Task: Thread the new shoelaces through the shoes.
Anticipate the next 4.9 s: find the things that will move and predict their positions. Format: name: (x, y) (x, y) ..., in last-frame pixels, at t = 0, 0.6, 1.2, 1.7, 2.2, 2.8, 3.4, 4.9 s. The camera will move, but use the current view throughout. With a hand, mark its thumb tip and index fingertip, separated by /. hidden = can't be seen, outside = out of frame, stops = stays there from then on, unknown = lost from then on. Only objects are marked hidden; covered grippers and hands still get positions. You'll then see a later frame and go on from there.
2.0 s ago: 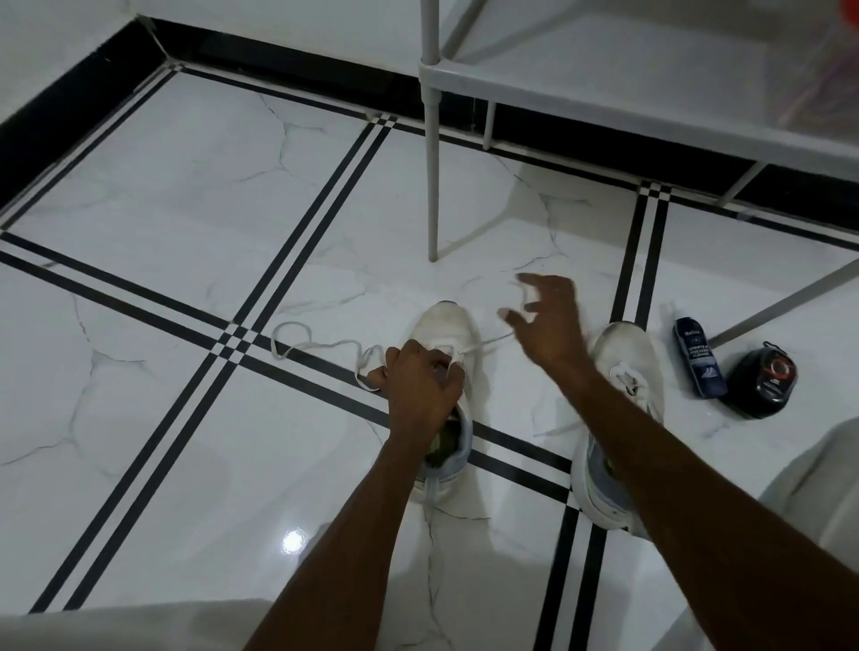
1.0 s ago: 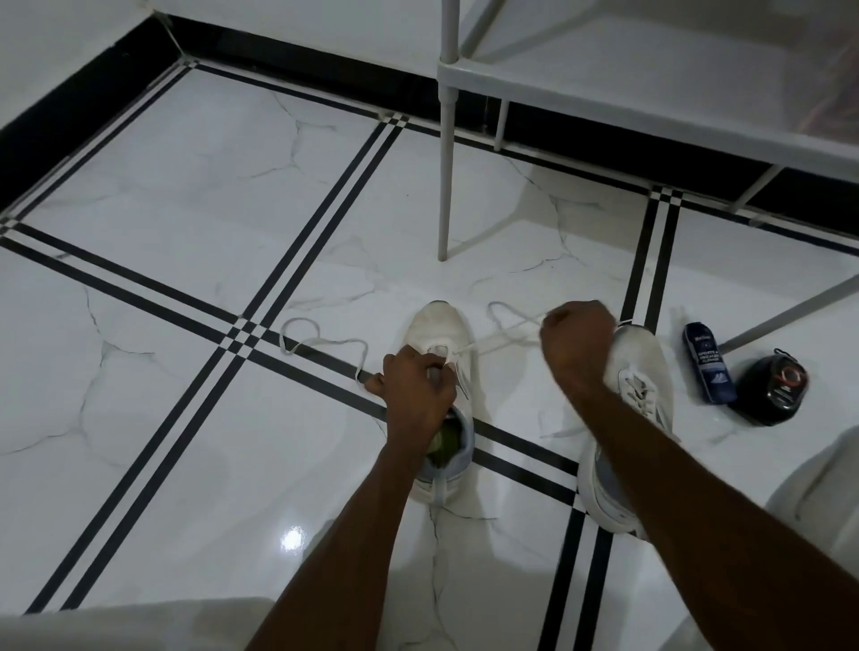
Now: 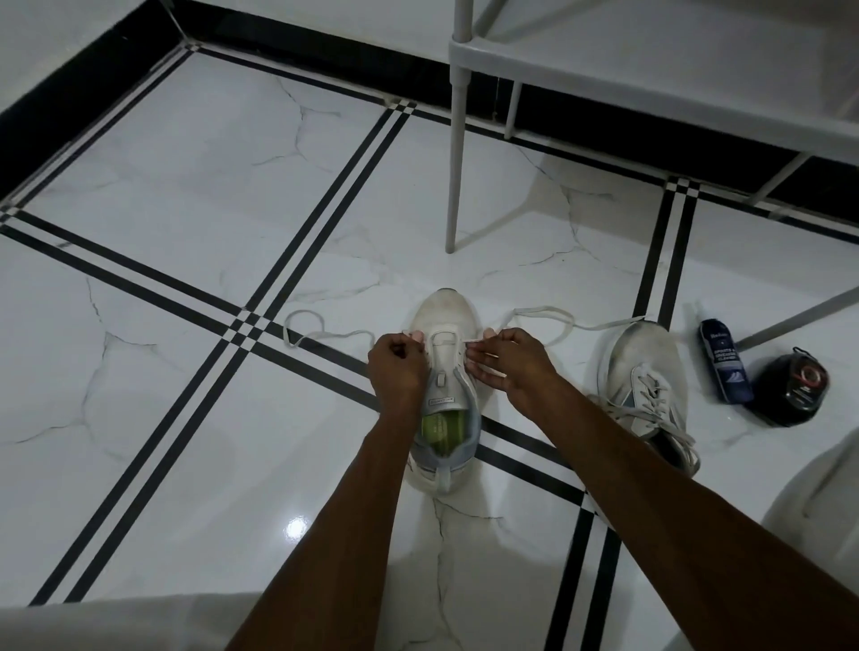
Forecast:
white sneaker with green insole: (444, 389) (449, 390) (462, 385) (462, 385) (462, 385) (462, 385) (462, 385) (450, 382)
white shoelace: (447, 338) (451, 335) (480, 309) (484, 196) outside outside (479, 280) (448, 329)
left hand: (415, 331)/(415, 343) (423, 329)/(420, 342) (422, 248)/(442, 257) (404, 2)/(446, 34) outside outside (372, 213)/(388, 217) (415, 324)/(416, 340)
right hand: (477, 345)/(491, 340) (477, 334)/(485, 336) (500, 252)/(474, 260) (495, 21)/(456, 55) outside unknown

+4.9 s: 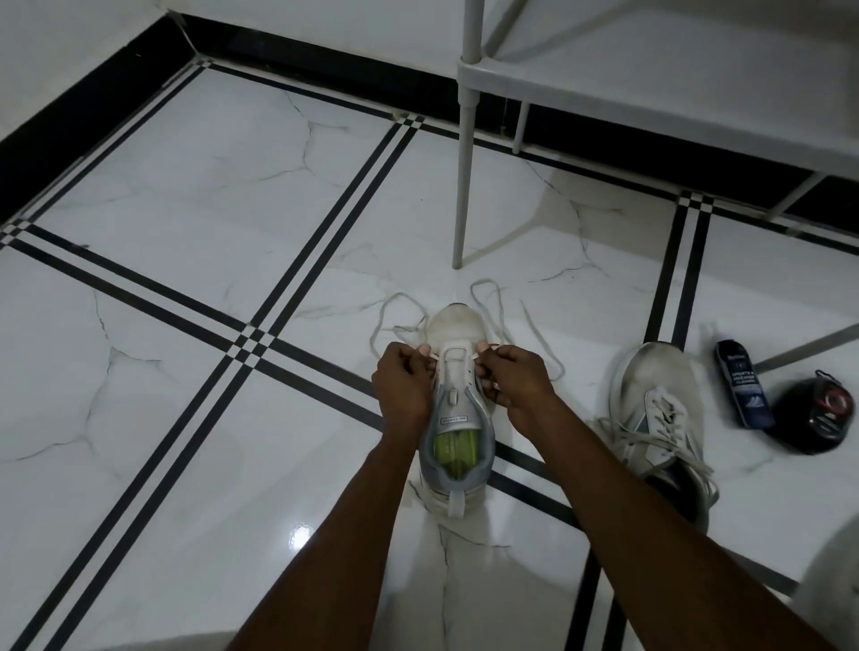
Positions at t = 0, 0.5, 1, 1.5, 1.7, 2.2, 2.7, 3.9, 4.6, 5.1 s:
white shoelace: (455, 349) (457, 352) (456, 345) (458, 349) (457, 350) (486, 328) (486, 122) outside (437, 307) (432, 338)
left hand: (421, 344)/(422, 360) (411, 344)/(413, 354) (420, 340)/(421, 354) (418, 343)/(420, 358) (423, 344)/(424, 359) (425, 248)/(452, 265) outside unknown
right hand: (476, 344)/(475, 358) (475, 343)/(475, 357) (477, 333)/(471, 351) (479, 337)/(470, 352) (479, 337)/(469, 353) (502, 244)/(474, 260) outside unknown

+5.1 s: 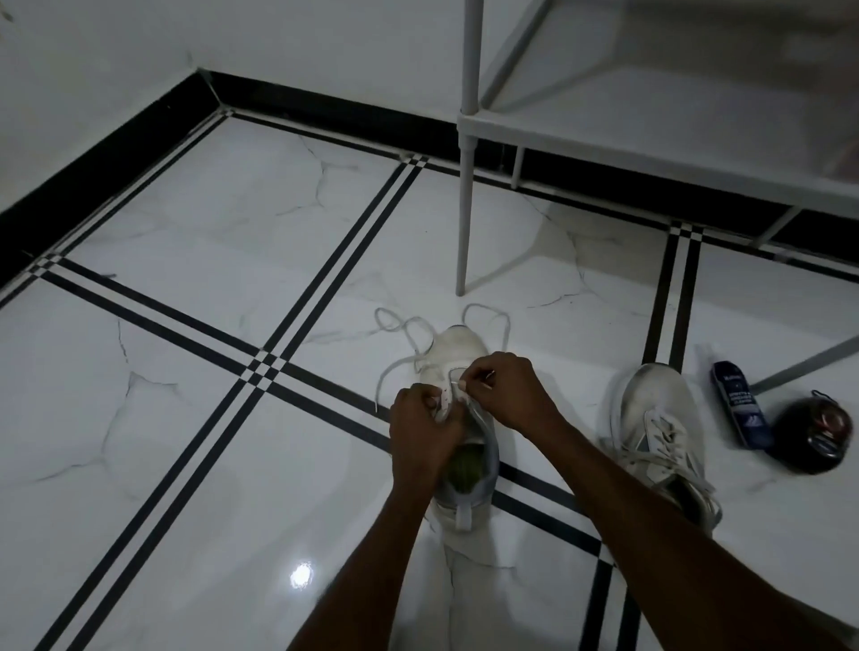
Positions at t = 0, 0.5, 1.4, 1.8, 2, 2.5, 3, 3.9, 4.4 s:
white shoelace: (436, 360) (443, 366) (437, 364) (424, 377) (429, 369) (429, 367) (429, 366) (417, 373) (433, 368)
left hand: (463, 399)/(444, 395) (443, 389)/(448, 383) (436, 385)/(439, 384) (341, 391)/(327, 384) (445, 385)/(439, 385) (448, 384)/(444, 388) (442, 383)/(440, 391) (352, 417)/(375, 401) (445, 366)/(444, 365)
right hand: (466, 383)/(465, 384) (462, 387)/(457, 394) (438, 384)/(463, 413) (457, 391)/(457, 388) (456, 391)/(455, 388) (463, 391)/(462, 389) (462, 394)/(464, 387) (458, 397)/(462, 390) (461, 426)/(479, 386)

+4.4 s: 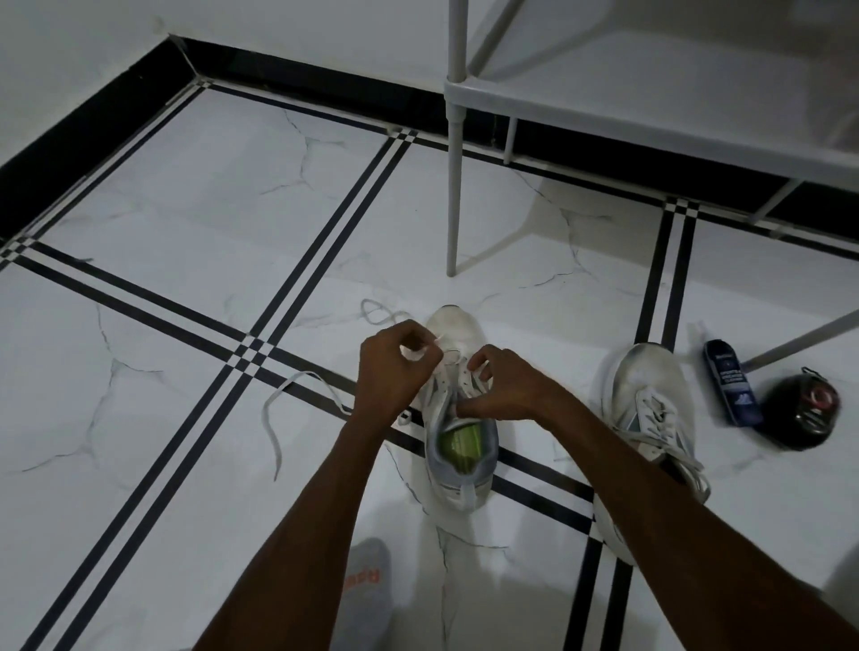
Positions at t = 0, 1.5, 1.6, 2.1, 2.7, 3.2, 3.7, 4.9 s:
white shoelace: (423, 352) (402, 355) (401, 355) (431, 362) (432, 363) (437, 367) (457, 361) (473, 361)
left hand: (436, 349)/(434, 349) (453, 359)/(452, 365) (451, 357)/(451, 363) (448, 355)/(453, 356) (451, 356)/(451, 361) (453, 357)/(454, 363) (455, 364)/(455, 384) (445, 370)/(447, 392)
right hand: (452, 411)/(471, 369) (477, 365)/(469, 355) (473, 364)/(466, 352) (473, 367)/(466, 355) (479, 365)/(466, 356) (466, 359)/(460, 356) (481, 359)/(476, 362) (575, 338)/(576, 327)

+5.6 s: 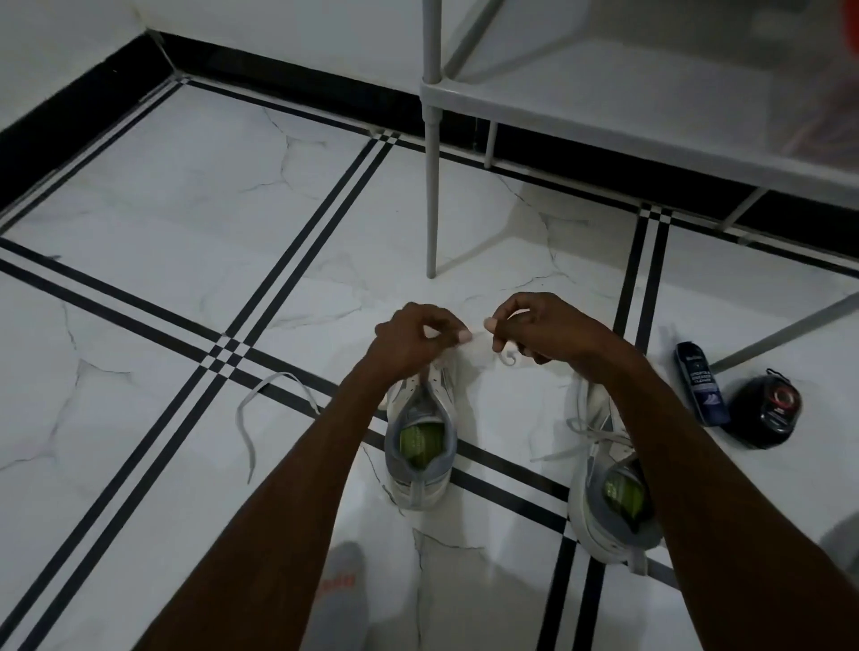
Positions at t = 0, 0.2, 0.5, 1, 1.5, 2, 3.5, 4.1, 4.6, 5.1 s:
white sneaker with green insole: (423, 409) (423, 409) (423, 409) (423, 409) (423, 409) (421, 407) (429, 396) (436, 389) (434, 389) (442, 385)
white shoelace: (476, 337) (466, 334) (433, 328) (451, 338) (420, 332) (418, 361) (409, 358) (377, 361) (397, 359) (392, 355)
left hand: (472, 327)/(464, 332) (468, 337)/(450, 296) (393, 324)/(375, 291) (464, 355)/(462, 320) (390, 303)/(389, 304) (425, 382)/(419, 358) (397, 358)/(412, 368) (301, 369)/(312, 367) (384, 350)/(381, 357) (374, 355)/(375, 357)
right hand: (485, 320)/(495, 329) (477, 328)/(484, 335) (475, 329)/(483, 337) (466, 328)/(471, 332) (455, 331)/(457, 329) (429, 343)/(435, 343) (421, 364)/(422, 364) (435, 367)/(437, 379) (433, 367)/(429, 371) (439, 364)/(439, 368)

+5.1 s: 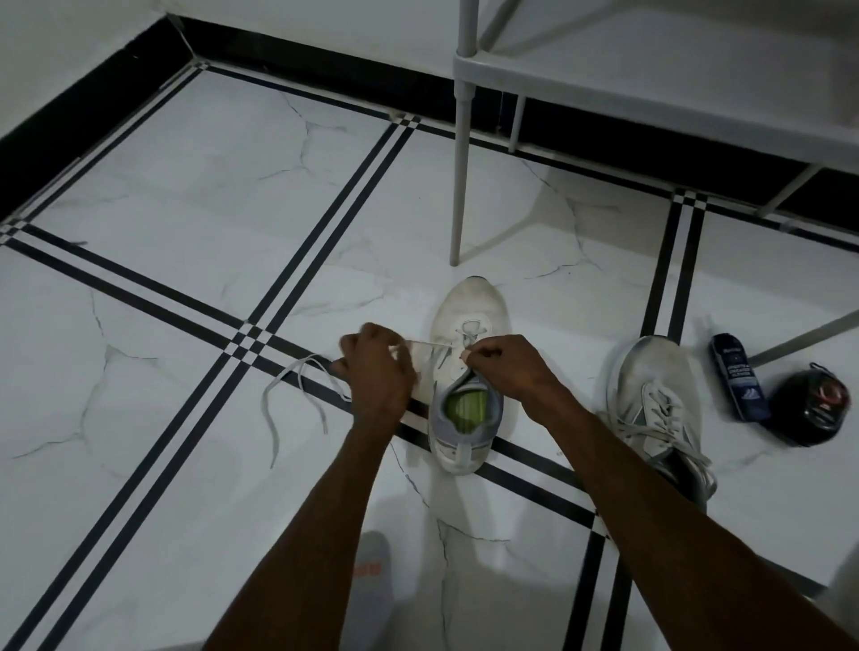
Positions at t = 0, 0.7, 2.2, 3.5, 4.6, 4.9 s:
white shoelace: (416, 345) (388, 378) (378, 331) (400, 329) (451, 339) (453, 348)
left hand: (398, 345)/(399, 347) (371, 370)/(354, 397) (360, 305)/(357, 337) (390, 306)/(380, 319) (461, 352)/(464, 348) (463, 353)/(467, 352)
right hand: (464, 354)/(463, 358) (463, 356)/(463, 360) (469, 319)/(480, 282) (432, 340)/(420, 347) (493, 350)/(486, 348) (492, 351)/(485, 348)

